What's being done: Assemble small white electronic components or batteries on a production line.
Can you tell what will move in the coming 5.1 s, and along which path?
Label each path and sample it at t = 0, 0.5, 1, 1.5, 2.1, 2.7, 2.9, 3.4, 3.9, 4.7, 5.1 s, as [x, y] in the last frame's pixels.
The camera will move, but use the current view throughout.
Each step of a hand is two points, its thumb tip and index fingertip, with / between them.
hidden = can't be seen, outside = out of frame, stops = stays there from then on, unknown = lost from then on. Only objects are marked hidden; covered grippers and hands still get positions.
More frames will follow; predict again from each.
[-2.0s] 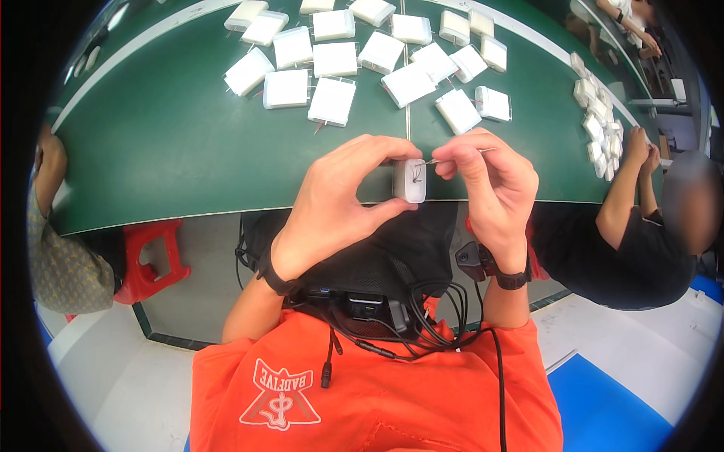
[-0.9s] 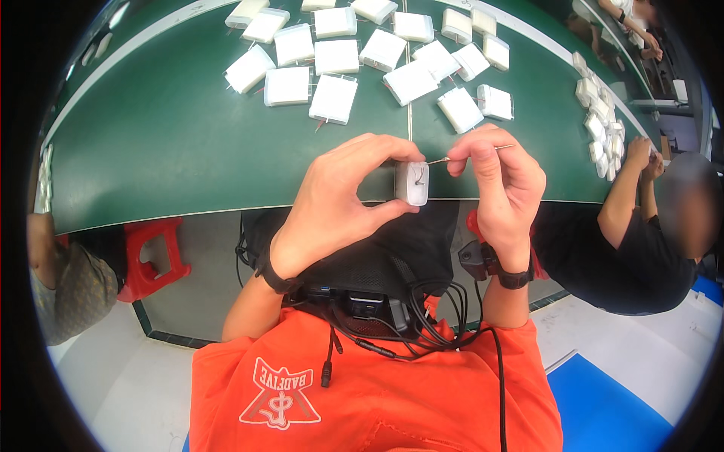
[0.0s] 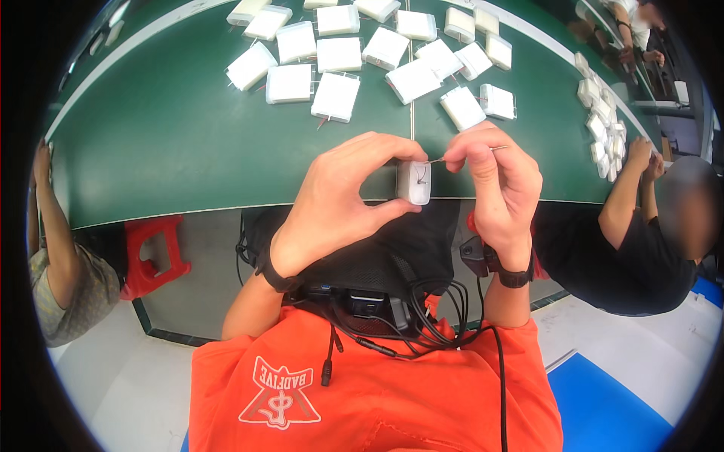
white rectangular component: [415, 182] [414, 182] [414, 180] [416, 183] [416, 186] [416, 187] [417, 186] [416, 186] [415, 183] outside outside
thin metal pick tool: [464, 155] [462, 156] [436, 133] [483, 156] [464, 161] [462, 161] [461, 161] [459, 158] [433, 137] [476, 144] hidden
left hand: [409, 204]/[417, 158] [409, 204]/[416, 156] [412, 202]/[414, 152] [410, 206]/[414, 157] [410, 207]/[413, 159] [411, 210]/[411, 162] [411, 209]/[412, 161] [410, 207]/[413, 157] [410, 207]/[410, 160] outside outside
right hand: [465, 143]/[452, 152] [450, 149]/[447, 154] [428, 127]/[430, 135] [487, 136]/[470, 148] [461, 152]/[446, 159] [455, 153]/[442, 159] [450, 153]/[447, 160] [442, 156]/[441, 159] [429, 114]/[425, 139] [492, 124]/[478, 141] [477, 134]/[468, 151]

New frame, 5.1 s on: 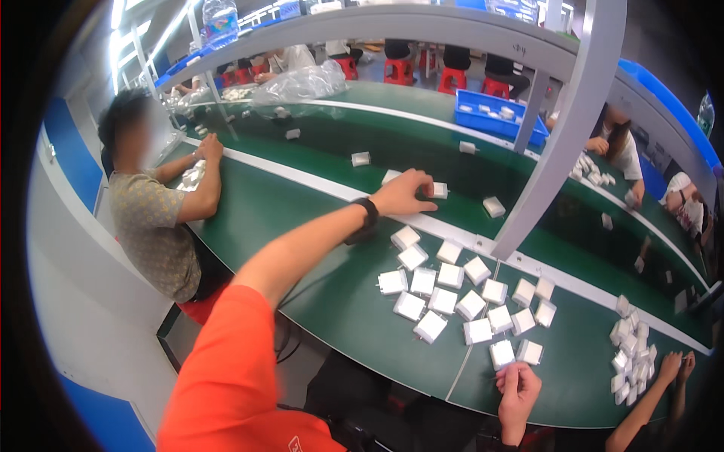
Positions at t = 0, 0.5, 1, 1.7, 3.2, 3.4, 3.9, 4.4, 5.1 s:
white rectangular component: [438, 190] [470, 188] [470, 188] [470, 188] hidden hidden hidden hidden hidden
white rectangular component: [391, 176] [391, 176] [400, 214] [406, 236] stops
white rectangular component: [361, 159] [361, 159] [361, 159] [389, 176] [397, 239] stops
left hand: [432, 213]/[432, 192] [388, 182]/[392, 163] [386, 233]/[404, 206] [383, 185]/[389, 172] [450, 112]/[457, 110] [461, 131]/[464, 122] [525, 171]/[525, 160] [434, 170]/[437, 160] [347, 204]/[354, 188]
right hand: [510, 368]/[500, 379] [508, 364]/[500, 375] [511, 370]/[503, 379] [506, 373]/[499, 382] [542, 358]/[559, 343] [541, 369]/[551, 363] [527, 370]/[546, 345] [504, 365]/[526, 342] [517, 362]/[543, 340]

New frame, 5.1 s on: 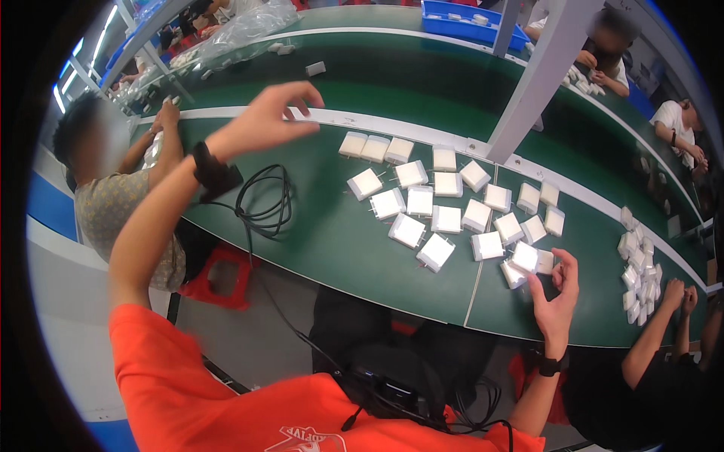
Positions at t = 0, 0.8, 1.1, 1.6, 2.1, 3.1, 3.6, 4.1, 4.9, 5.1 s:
white rectangular component: [316, 69] [336, 61] [322, 90] [365, 73] [429, 61] [429, 61] [429, 61] [429, 61] [429, 61] hidden
white rectangular component: [525, 258] [525, 258] [525, 258] [525, 258] [525, 258] [521, 296] [484, 350] [470, 300] [468, 305] [477, 293]
left hand: [312, 126]/[317, 108] [331, 78]/[341, 58] [331, 117]/[345, 82] [364, 83]/[363, 59] [346, 95]/[349, 71] outside/[482, 437] [467, 374]/[504, 309] [463, 319]/[481, 281] [459, 320]/[475, 288] [467, 308]/[488, 276]
right hand: [531, 277]/[555, 252] [537, 282]/[557, 260] [540, 276]/[557, 257] [539, 277]/[558, 259] [530, 277]/[549, 261] [513, 311]/[546, 287] [476, 370]/[510, 332] [483, 308]/[492, 295] [480, 306]/[482, 300] [495, 295]/[500, 290]

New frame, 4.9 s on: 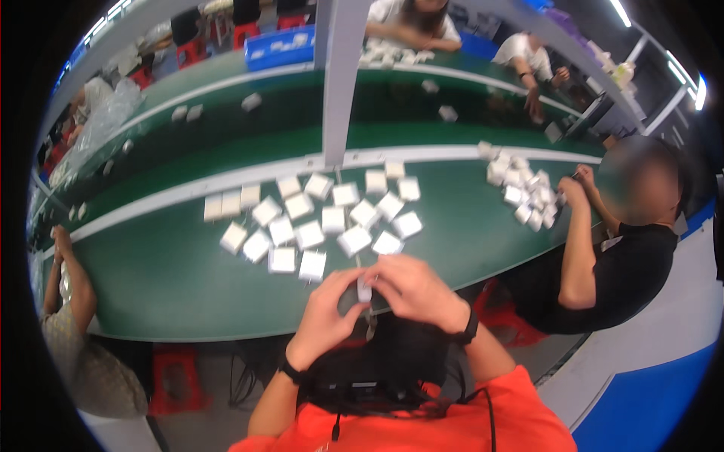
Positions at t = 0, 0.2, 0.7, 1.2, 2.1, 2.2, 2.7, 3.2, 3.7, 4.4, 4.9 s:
thin metal pick tool: hidden hidden hidden hidden [390, 288] [394, 276] hidden hidden hidden [411, 253] [407, 267]
left hand: [368, 304]/[363, 271] [368, 291]/[368, 257] [365, 299]/[367, 264] [368, 299]/[371, 263] [368, 297]/[378, 266] [366, 299]/[372, 266] [367, 301]/[371, 264] [365, 302]/[368, 267] [370, 304]/[374, 266] [371, 308]/[373, 279] [371, 309]/[372, 278]
right hand: [375, 283]/[372, 277] [381, 268]/[383, 262] [378, 278]/[373, 270] [384, 283]/[384, 274] [379, 282]/[382, 280] [376, 275]/[374, 271] [380, 280]/[378, 269] [376, 266]/[371, 258] [381, 276]/[381, 269] [398, 259]/[388, 259] [394, 268]/[388, 269]

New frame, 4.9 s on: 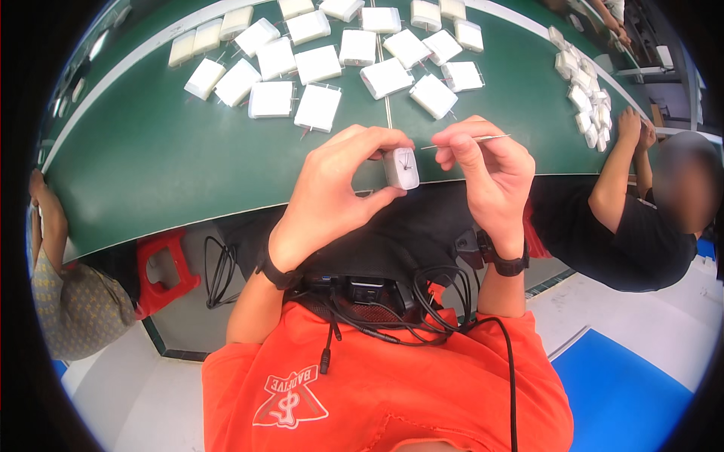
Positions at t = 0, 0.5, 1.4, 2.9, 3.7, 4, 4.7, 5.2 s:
thin metal pick tool: [466, 141] [453, 138] [450, 142] [457, 140] [452, 139] [452, 139] [444, 141] [428, 117]
right hand: [447, 137]/[436, 136] [434, 136]/[422, 137] [435, 139]/[424, 140] [438, 136]/[425, 141] [433, 135]/[424, 142] [434, 136]/[425, 143] [428, 139]/[423, 142] [416, 111]/[411, 125]

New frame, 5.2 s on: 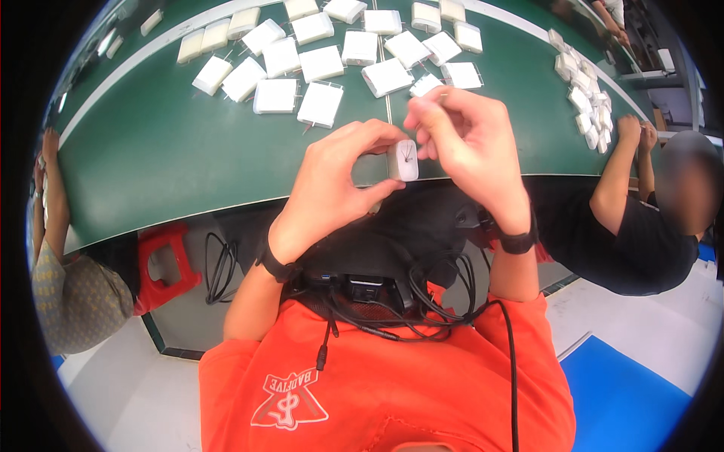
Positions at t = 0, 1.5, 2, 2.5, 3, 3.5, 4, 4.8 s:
thin metal pick tool: [428, 113] [449, 144] [451, 157] [478, 140] [461, 148] [460, 148] [458, 149] [454, 145]
right hand: [416, 107]/[411, 121] [435, 138]/[427, 143] [429, 146]/[426, 148] [458, 134]/[450, 136] [445, 141]/[432, 145] [446, 142]/[431, 144] [446, 144]/[430, 146] [435, 142]/[427, 144]

